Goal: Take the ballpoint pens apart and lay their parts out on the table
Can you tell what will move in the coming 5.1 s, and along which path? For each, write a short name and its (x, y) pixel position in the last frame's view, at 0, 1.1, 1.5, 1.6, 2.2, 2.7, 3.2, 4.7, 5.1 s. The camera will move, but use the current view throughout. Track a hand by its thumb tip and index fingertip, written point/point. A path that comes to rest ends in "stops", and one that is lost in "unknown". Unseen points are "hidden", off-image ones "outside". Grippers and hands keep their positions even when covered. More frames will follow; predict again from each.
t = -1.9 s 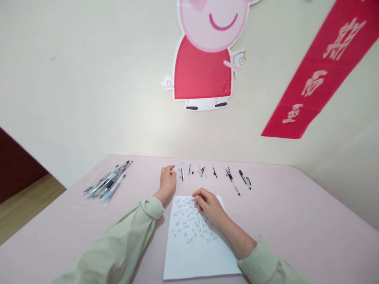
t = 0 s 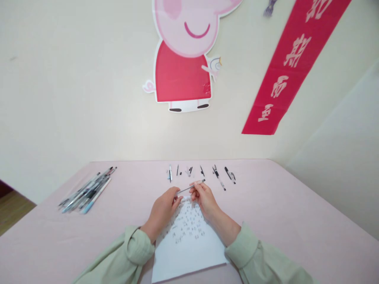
thin black ink refill: (185, 189) hidden hidden hidden hidden (188, 188) (186, 189) (179, 185) (179, 185)
small black pen end plug: (204, 181) (198, 179) (198, 178) (199, 178) (200, 182) (209, 180) (205, 181) (195, 186) (195, 187)
left hand: (181, 197)/(181, 194) (184, 198)/(185, 202) (184, 197)/(186, 203) (184, 198)/(186, 202) (184, 201)/(184, 203) (181, 197)/(179, 192) (180, 194)/(180, 194) (171, 184)/(169, 188) (170, 183)/(168, 188)
right hand: (194, 183)/(191, 187) (184, 192)/(185, 196) (184, 191)/(185, 196) (184, 191)/(185, 195) (187, 188)/(186, 194) (196, 182)/(194, 185) (194, 183)/(191, 186) (196, 182)/(199, 191) (195, 183)/(198, 191)

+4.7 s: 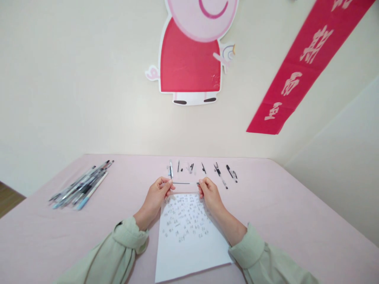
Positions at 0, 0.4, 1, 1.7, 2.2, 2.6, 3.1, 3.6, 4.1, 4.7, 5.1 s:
clear ballpoint pen (barrel): (186, 183) (186, 184) (187, 182) (186, 183) (187, 181) (186, 181) (185, 178) (176, 183) (173, 184) stops
thin black ink refill: (181, 183) (181, 183) (183, 182) (182, 183) (181, 180) (180, 180) (181, 177) (170, 181) stops
small black pen end plug: (198, 184) (197, 185) (200, 182) (199, 183) (199, 182) (198, 182) (197, 182) (190, 187) (189, 187) (188, 190) (187, 191)
small clear pen tip cone: (172, 182) (171, 183) (175, 182) (173, 183) (160, 171) (154, 165) stops
left hand: (173, 181)/(171, 185) (172, 180)/(170, 186) (174, 184)/(173, 182) (173, 181)/(172, 185) (154, 169)/(157, 164) (155, 169)/(157, 164) (170, 179)/(171, 180) (178, 181)/(181, 181) (174, 182)/(178, 187) stops
right hand: (199, 180)/(201, 189) (198, 181)/(201, 190) (202, 178)/(201, 191) (200, 179)/(201, 191) (199, 180)/(200, 188) (198, 180)/(199, 189) (199, 180)/(198, 188) (192, 185)/(191, 193) (190, 187)/(192, 191) (189, 189)/(189, 195) (188, 191)/(189, 195)

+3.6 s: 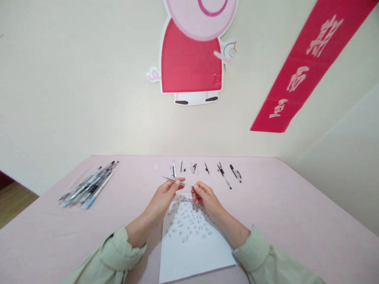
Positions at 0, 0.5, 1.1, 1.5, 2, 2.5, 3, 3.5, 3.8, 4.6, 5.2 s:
clear ballpoint pen (barrel): (178, 183) (175, 184) (175, 184) (175, 184) (175, 184) (175, 184) (175, 184) (173, 183) (173, 183) (175, 186) (163, 180)
left hand: (180, 181)/(184, 181) (177, 182)/(180, 187) (177, 182)/(181, 187) (177, 183)/(181, 186) (177, 183)/(181, 186) (177, 182)/(180, 186) (177, 183)/(181, 186) (174, 181)/(178, 185) (173, 181)/(178, 185) (177, 183)/(179, 188) (164, 178)/(167, 182)
right hand: (194, 185)/(194, 193) (192, 187)/(194, 191) (191, 189)/(192, 195) (191, 191)/(191, 195) (191, 192)/(192, 195) (190, 193)/(191, 194) (190, 193)/(191, 194) (192, 194)/(193, 192) (193, 193)/(194, 189) (186, 194)/(187, 199) (188, 197)/(189, 201)

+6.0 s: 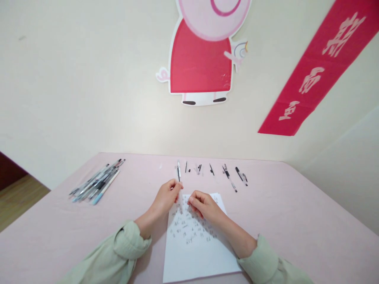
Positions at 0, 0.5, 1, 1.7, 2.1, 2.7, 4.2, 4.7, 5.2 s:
clear ballpoint pen (barrel): (179, 192) (164, 173) stops
thin black ink refill: (179, 177) (167, 169) stops
white ballpoint pen (barrel): (110, 182) (110, 182) (110, 182) (110, 182) (110, 182) (110, 182) (114, 186) (207, 191) (201, 194)
light blue pen cap: (98, 199) (98, 199) (98, 199) (98, 199) (98, 199) (98, 199) (104, 201) (188, 199) (184, 199)
left hand: (181, 182)/(180, 189) (166, 173)/(161, 171) (165, 173)/(162, 174) (193, 202)/(201, 202) (167, 178)/(168, 178) (155, 176)/(158, 174) (111, 195)/(105, 199) (189, 200)/(187, 200) (191, 202)/(193, 205)
right hand: (189, 199)/(191, 205) (189, 201)/(190, 206) (190, 196)/(191, 198) (201, 183)/(190, 189) (200, 184)/(190, 189) (193, 193)/(187, 198) (185, 205)/(183, 210) (204, 186)/(197, 187) (196, 191)/(191, 197)

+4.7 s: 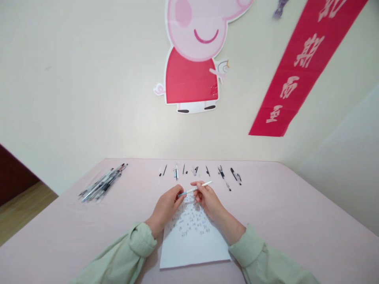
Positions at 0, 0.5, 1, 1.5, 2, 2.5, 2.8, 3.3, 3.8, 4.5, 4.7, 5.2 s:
white ballpoint pen (barrel): (198, 187) (194, 191) (195, 190) (194, 187) (195, 187) (195, 187) (195, 187) (195, 187) (195, 186) (205, 181) (198, 189) (196, 191)
light blue pen cap: (182, 194) (179, 194) (176, 194) (173, 194) (173, 197) (174, 196) (175, 196) (174, 196) (172, 194) hidden hidden hidden
left hand: (184, 197)/(183, 198) (186, 199)/(189, 203) (187, 199)/(188, 201) (182, 191)/(182, 192) (182, 192)/(181, 198) (182, 191)/(179, 200) (184, 191)/(182, 198) (184, 191)/(182, 198) (182, 190)/(180, 197) (175, 187)/(174, 193) (175, 186)/(174, 193) (177, 185)/(180, 188)
right hand: (197, 184)/(192, 185) (190, 189)/(187, 195) (192, 187)/(189, 193) (196, 183)/(191, 187) (196, 183)/(191, 188) (196, 184)/(190, 188) (196, 184)/(190, 188) (196, 184)/(190, 187) (197, 183)/(192, 187) (202, 182)/(199, 178) (195, 190)/(190, 188) (192, 191)/(188, 190)

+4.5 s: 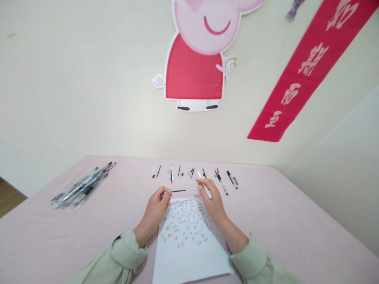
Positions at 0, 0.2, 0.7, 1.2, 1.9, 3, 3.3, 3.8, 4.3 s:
white ballpoint pen (barrel): (205, 186) (196, 195) (194, 197) (181, 198) (174, 205) (143, 181) (143, 173) (138, 174) (140, 174)
dark blue ink refill: (178, 191) (179, 192) (178, 189) (173, 200) (172, 201) (141, 173) (141, 173) (137, 175) (138, 175)
left hand: (171, 192)/(169, 199) (172, 191)/(170, 198) (174, 190)/(176, 192) (176, 190)/(174, 200) (176, 191)/(172, 202) (148, 172)/(144, 180) (145, 173)/(143, 172) (139, 178)/(138, 171) (135, 180)/(137, 176)
right hand: (201, 187)/(197, 183) (193, 195)/(187, 193) (190, 197)/(185, 195) (179, 211)/(173, 195) (180, 211)/(172, 199) (184, 209)/(178, 196) (184, 209)/(178, 197) (184, 208)/(177, 202) (183, 207)/(177, 205)

